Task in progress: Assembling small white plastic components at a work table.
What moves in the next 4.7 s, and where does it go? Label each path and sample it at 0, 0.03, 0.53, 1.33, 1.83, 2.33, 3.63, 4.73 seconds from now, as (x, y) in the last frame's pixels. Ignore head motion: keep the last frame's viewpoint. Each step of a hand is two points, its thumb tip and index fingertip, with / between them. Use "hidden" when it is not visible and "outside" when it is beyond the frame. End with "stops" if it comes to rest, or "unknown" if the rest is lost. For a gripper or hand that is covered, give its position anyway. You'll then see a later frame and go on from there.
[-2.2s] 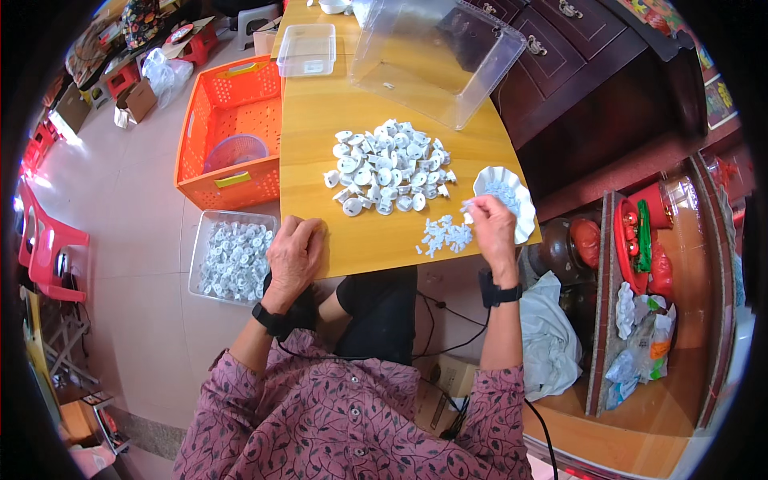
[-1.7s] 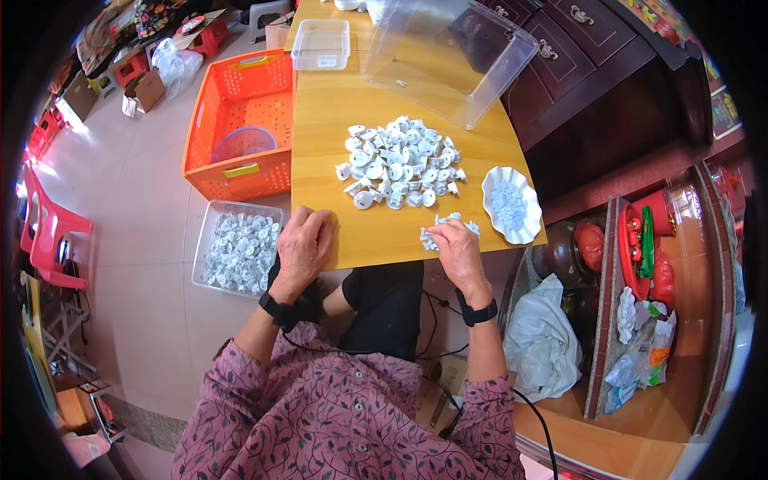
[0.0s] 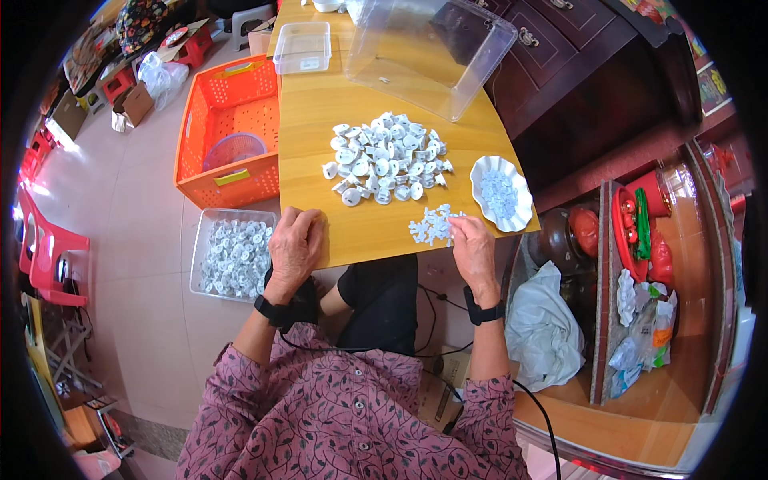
right hand: (456, 229)/(451, 219) (456, 228)/(452, 219) (461, 216)/(462, 209) (464, 215)/(464, 212) (442, 237)/(440, 235) (454, 231)/(446, 219) (462, 232)/(458, 211) (470, 257)/(473, 245)

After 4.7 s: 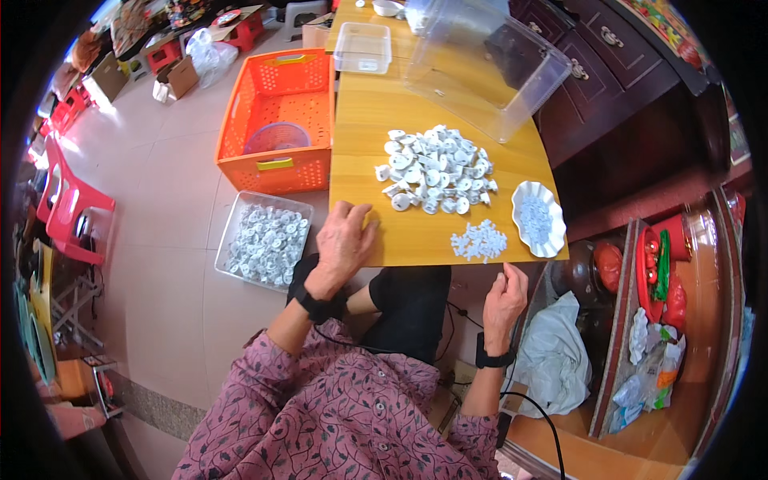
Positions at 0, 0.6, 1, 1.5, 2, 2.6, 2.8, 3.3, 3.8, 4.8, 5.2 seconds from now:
round white plastic cap: (401, 203) (401, 203) (406, 204) (411, 223) (420, 269) (406, 282) (406, 283) (393, 277) (369, 277) stops
small pale blue plastic pin: hidden hidden hidden hidden (454, 251) (452, 260) (449, 259) (417, 276) (395, 276) hidden hidden
left hand: (372, 222)/(368, 207) (406, 207)/(404, 201) (414, 214)/(409, 201) (409, 227)/(401, 224) (421, 268)/(411, 267) (403, 281)/(403, 267) (400, 279)/(404, 269) (382, 271)/(395, 258) (374, 277)/(385, 258) (379, 279)/(388, 261) (380, 284)/(388, 265)
right hand: (502, 276)/(506, 264) (457, 295)/(457, 285) (443, 297)/(442, 287) (461, 270)/(462, 256) (458, 264)/(457, 254) (456, 262)/(458, 262) (452, 262)/(452, 263) (422, 281)/(423, 280) (397, 279)/(402, 276) stops

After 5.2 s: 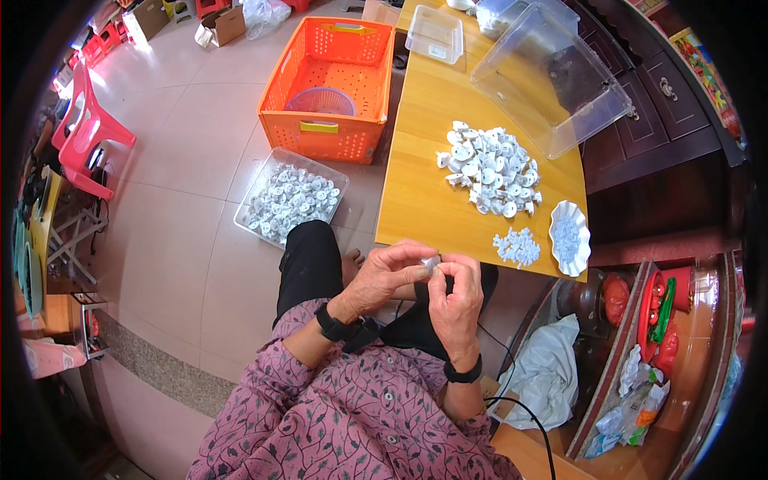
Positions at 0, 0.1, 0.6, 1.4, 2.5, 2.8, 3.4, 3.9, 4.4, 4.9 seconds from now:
left hand: (423, 270)/(433, 253) (423, 273)/(434, 255) (418, 272)/(429, 256) (416, 267)/(426, 252) (419, 273)/(430, 257) (415, 266)/(426, 252) (410, 263)/(422, 252) (410, 262)/(420, 252) (332, 207)/(336, 202) (331, 189)/(331, 186)
right hand: (439, 272)/(446, 268) (437, 271)/(445, 268) (429, 270)/(435, 267) (429, 266)/(434, 267) (431, 269)/(436, 269) (429, 269)/(434, 270) (424, 267)/(428, 268) (421, 263)/(427, 266) (420, 261)/(419, 258) (485, 228)/(489, 215)

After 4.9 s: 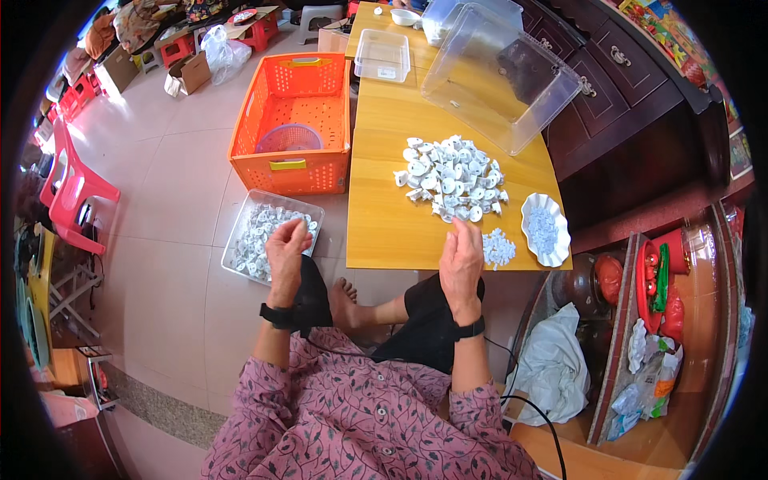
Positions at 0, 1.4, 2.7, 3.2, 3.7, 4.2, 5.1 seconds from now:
left hand: (302, 223)/(302, 220) (391, 263)/(395, 252) unknown
right hand: (452, 236)/(454, 223) (476, 278)/(481, 267) (450, 272)/(448, 260) (447, 275)/(445, 260) (445, 274)/(445, 256) (445, 269)/(444, 264) (450, 261)/(454, 259)

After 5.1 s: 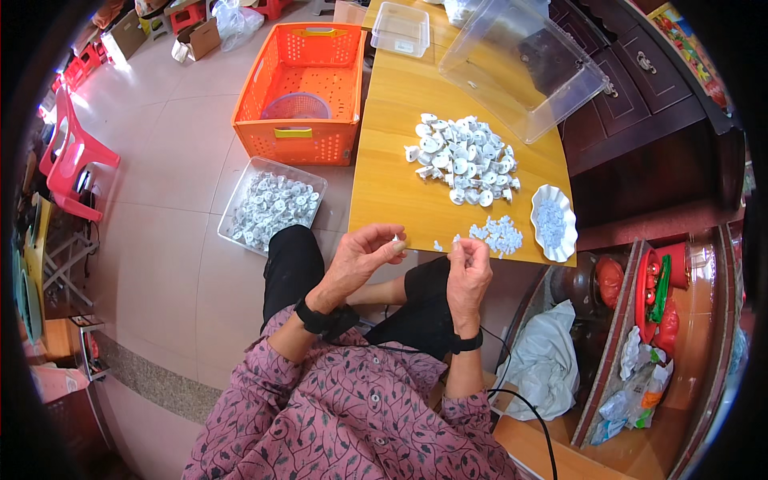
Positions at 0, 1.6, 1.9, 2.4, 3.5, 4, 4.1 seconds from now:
small pale blue plastic pin: (457, 239) (410, 257) stops
left hand: (396, 244)/(402, 231) (403, 255)/(401, 255) (397, 247)/(401, 252) (398, 248)/(403, 250) (391, 256)/(401, 235) stops
right hand: (457, 245)/(461, 243) (408, 260)/(417, 246) (414, 256)/(418, 249) (403, 259)/(404, 257) (414, 257)/(416, 262) stops

